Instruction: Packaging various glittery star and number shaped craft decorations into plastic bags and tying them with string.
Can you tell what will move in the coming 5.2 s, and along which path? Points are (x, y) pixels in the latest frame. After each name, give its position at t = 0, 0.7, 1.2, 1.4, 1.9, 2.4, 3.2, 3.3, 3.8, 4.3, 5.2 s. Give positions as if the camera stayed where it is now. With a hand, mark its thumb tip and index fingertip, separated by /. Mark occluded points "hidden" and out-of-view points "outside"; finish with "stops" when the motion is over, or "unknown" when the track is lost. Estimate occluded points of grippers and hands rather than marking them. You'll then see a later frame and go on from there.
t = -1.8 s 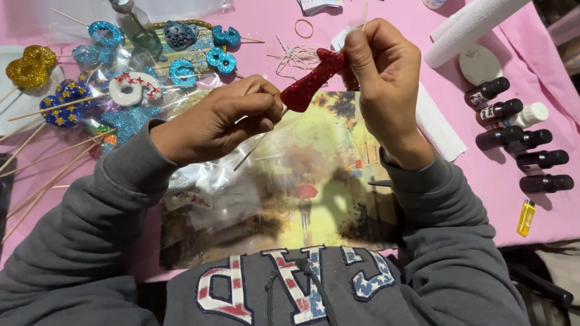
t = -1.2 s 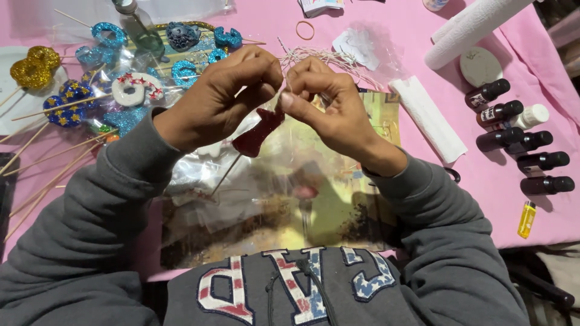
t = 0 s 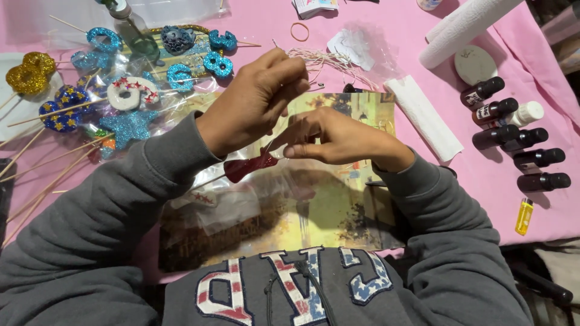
red glitter number 1 on a stick: (250, 167) (284, 129) (209, 122) (173, 119) (177, 121) stops
clear plastic bag: (243, 170) (274, 135) (210, 123) (183, 119) (193, 114) stops
clear plastic bag: hidden hidden hidden hidden (324, 145) (339, 151) (331, 97) (314, 109) (279, 156) (280, 149) (275, 158)
left hand: (303, 85)/(301, 88) (246, 144)/(250, 128) (156, 142)/(162, 142) (122, 141)/(123, 136) (177, 161)/(176, 149) (197, 174)/(219, 131) (259, 128)/(259, 123) (237, 93)/(240, 90) (270, 112)/(267, 109) (267, 106)/(267, 108) (269, 110)/(264, 117)
right hand: (291, 157)/(284, 155) (338, 104)/(315, 103) (335, 93)/(328, 89) (311, 131)/(308, 120) (307, 145)/(312, 123) (337, 117)/(331, 114) (409, 72)/(406, 63) (404, 87)/(387, 70) (285, 137)/(278, 72) (292, 106)/(291, 101) (278, 120)/(278, 123)

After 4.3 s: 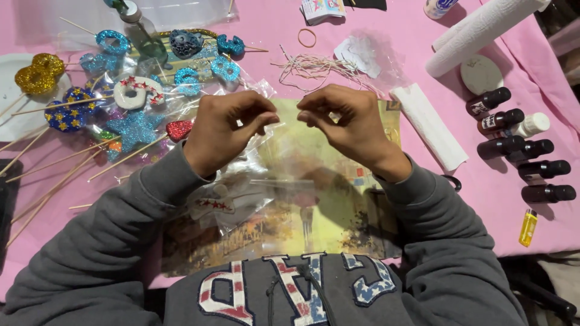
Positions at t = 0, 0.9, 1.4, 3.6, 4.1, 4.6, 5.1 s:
blue glitter number 2 on a stick: hidden hidden hidden hidden (277, 7) (336, 34) (359, 89)
clear plastic bag: (286, 156) (281, 164) (281, 163) (252, 180) (259, 164) (272, 189) (271, 210)
left hand: (274, 113)/(274, 115) (276, 117)/(271, 124) (277, 112)/(270, 129) (268, 154)/(254, 155) (279, 118)/(269, 127) (296, 149)/(285, 157) (292, 178)/(278, 185)
right hand: (299, 114)/(299, 109) (285, 127)/(285, 130) (291, 119)/(297, 136) outside (268, 43)/(282, 59) (313, 99)/(311, 108) (412, 56)/(385, 48)

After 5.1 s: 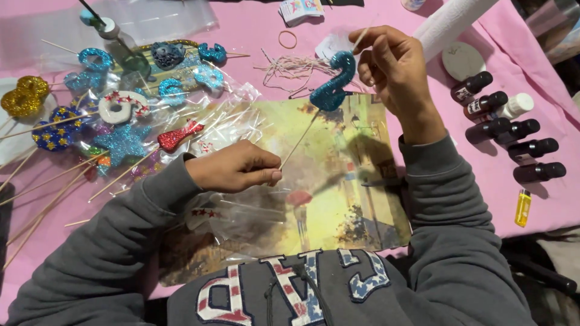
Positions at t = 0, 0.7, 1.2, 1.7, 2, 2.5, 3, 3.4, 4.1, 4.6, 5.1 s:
blue glitter number 2 on a stick: (333, 82) (394, 53) (400, 21) (311, 34) (280, 77) (284, 81) (275, 71) (285, 65) (290, 94) (294, 94) (294, 103)
clear plastic bag: (258, 208) (271, 191) (271, 182) (271, 176) (273, 173) (272, 176) (283, 172) (272, 180) (260, 169) (256, 160) (263, 159)
left hand: (276, 176)/(264, 184) (265, 167)/(260, 165) (265, 156)/(273, 155) (276, 152)/(284, 152) (263, 146)/(259, 145) (273, 146)/(264, 147) (274, 144)/(266, 147) (272, 147)/(272, 149) (277, 137)/(275, 139) (271, 128)/(273, 127) (275, 124)/(268, 125)
right hand: (380, 44)/(355, 39) (433, 21)/(429, 26) outside outside (279, 30)/(288, 37) (288, 36)/(295, 41) (270, 20)/(273, 34) (295, 8)/(284, 23) (310, 45)/(303, 60) (325, 61)/(295, 61) (308, 77)/(306, 94)

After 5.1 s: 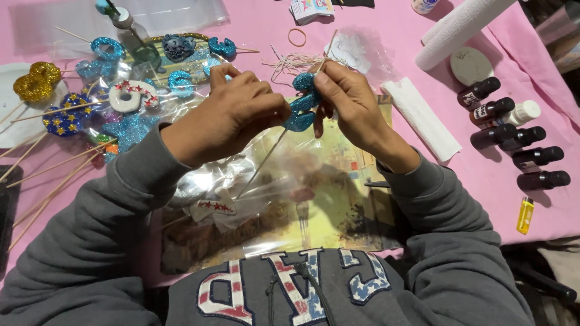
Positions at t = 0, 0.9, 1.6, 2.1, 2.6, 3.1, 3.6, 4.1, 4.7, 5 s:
blue glitter number 2 on a stick: (304, 101) (276, 129) (302, 125) (287, 113) (286, 121) (315, 116) (344, 68) (330, 124) (326, 121) (308, 116)
clear plastic bag: (270, 156) (272, 137) (295, 139) (283, 124) (288, 124) (312, 121) (339, 79) (324, 132) (324, 126) (309, 118)
left hand: (283, 121)/(277, 123) (324, 62)/(322, 57) (311, 63)/(303, 3) (283, 97)/(288, 90) (286, 97)/(287, 95) (285, 92)/(282, 92) (281, 131)/(286, 123) (285, 142)/(293, 122) (288, 163)/(309, 124) (296, 139)/(303, 120)
right hand: (319, 77)/(315, 93) (309, 118)/(305, 105) (314, 97)/(322, 95) (341, 76)/(341, 47) (324, 124)/(316, 113) (342, 59)/(360, 58) (384, 1)/outside (361, 72)/(376, 63) (352, 41)/(367, 21) (330, 36)/(353, 25)

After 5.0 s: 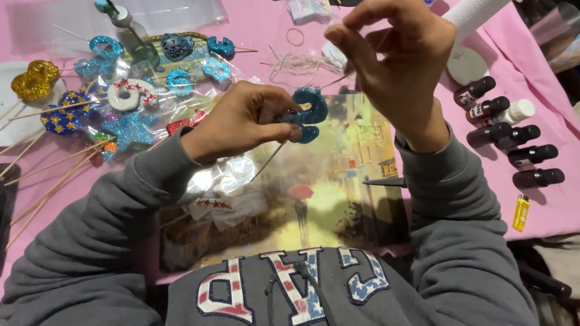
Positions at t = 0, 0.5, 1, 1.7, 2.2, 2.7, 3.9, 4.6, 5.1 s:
blue glitter number 2 on a stick: (305, 114) (288, 142) (294, 131) (317, 79) (306, 88) (304, 107) (203, 103) (166, 109) (166, 109)
clear plastic bag: (306, 116) (288, 139) (294, 128) (321, 82) (311, 92) (307, 110) (207, 105) (179, 112) (179, 112)
left hand: (294, 137)/(301, 118) (298, 103)/(299, 85) (291, 130)/(299, 107) (216, 145)/(222, 143) (213, 148)/(217, 147) (216, 156)/(224, 151) (136, 138)/(146, 129) (98, 124)/(84, 98) (212, 72)/(202, 28)
right hand: (327, 34)/(350, 23) (317, 80)/(325, 34) (319, 63)/(319, 46) outside (391, 73)/(367, 16) (338, 92)/(339, 81) (372, 56)/(369, 74) (337, 107)/(324, 102) (361, 58)/(358, 29)

